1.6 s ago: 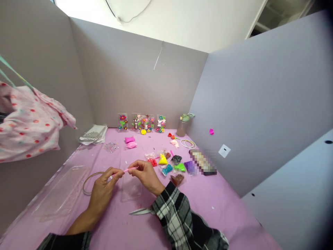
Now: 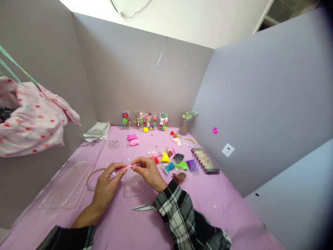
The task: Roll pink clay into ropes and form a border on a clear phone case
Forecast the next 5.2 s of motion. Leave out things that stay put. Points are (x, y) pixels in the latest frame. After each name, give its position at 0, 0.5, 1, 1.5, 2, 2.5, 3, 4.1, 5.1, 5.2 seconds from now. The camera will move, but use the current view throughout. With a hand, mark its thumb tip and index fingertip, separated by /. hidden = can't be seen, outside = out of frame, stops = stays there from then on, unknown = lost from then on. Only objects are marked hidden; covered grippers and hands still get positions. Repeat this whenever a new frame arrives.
pink clay rope: (129, 167) (129, 166) (131, 167) (135, 166) (135, 168) stops
left hand: (127, 169)/(126, 168) (126, 169)/(126, 170) (128, 170)/(129, 170) (128, 171)/(128, 173) (127, 174)/(128, 175) (127, 175)/(128, 176) (126, 176)/(127, 177) (126, 175)/(126, 178) (127, 173)/(128, 175) (127, 173)/(128, 175)
right hand: (131, 168)/(131, 167) (132, 166)/(131, 167) (138, 165)/(137, 164) (141, 165)/(139, 163) stops

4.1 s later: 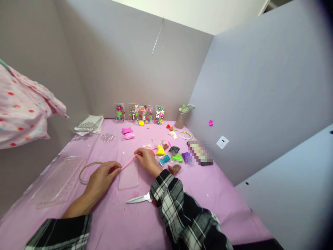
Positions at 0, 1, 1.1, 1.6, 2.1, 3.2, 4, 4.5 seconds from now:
right hand: (138, 156)/(133, 155) (137, 156)/(134, 155) (138, 156)/(134, 155) (137, 157)/(134, 156) (136, 157)/(134, 156) (127, 165)/(125, 165) stops

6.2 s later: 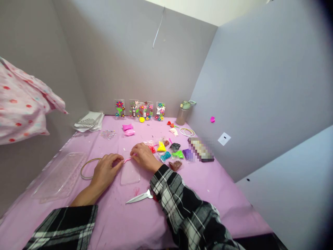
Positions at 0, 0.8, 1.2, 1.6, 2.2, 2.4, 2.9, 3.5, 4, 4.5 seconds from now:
pink clay rope: (127, 159) (129, 158) (129, 159) (130, 159) (131, 159) (131, 160) (131, 159) (131, 159) (130, 159) (136, 153)
left hand: (124, 161)/(124, 162) (128, 159)/(128, 161) (128, 159)/(128, 160) (127, 159)/(128, 161) (128, 159)/(128, 161) (127, 159)/(128, 158) (128, 160)/(130, 159) (129, 160)/(131, 160) (124, 156)/(126, 157) (131, 158)/(130, 159)
right hand: (131, 157)/(130, 157) (131, 158)/(130, 159) (130, 159)/(129, 159) (132, 158)/(131, 159) (133, 158)/(131, 158) (133, 156)/(132, 157) (132, 157)/(132, 158) (131, 158)/(131, 158) (135, 153)/(132, 153) (141, 150)/(140, 152)

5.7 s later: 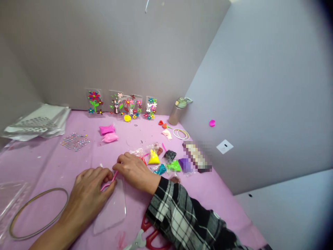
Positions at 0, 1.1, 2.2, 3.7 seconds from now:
right hand: (117, 171)/(117, 171) (117, 171)/(116, 172) (113, 175)/(115, 175) (123, 163)/(120, 165)

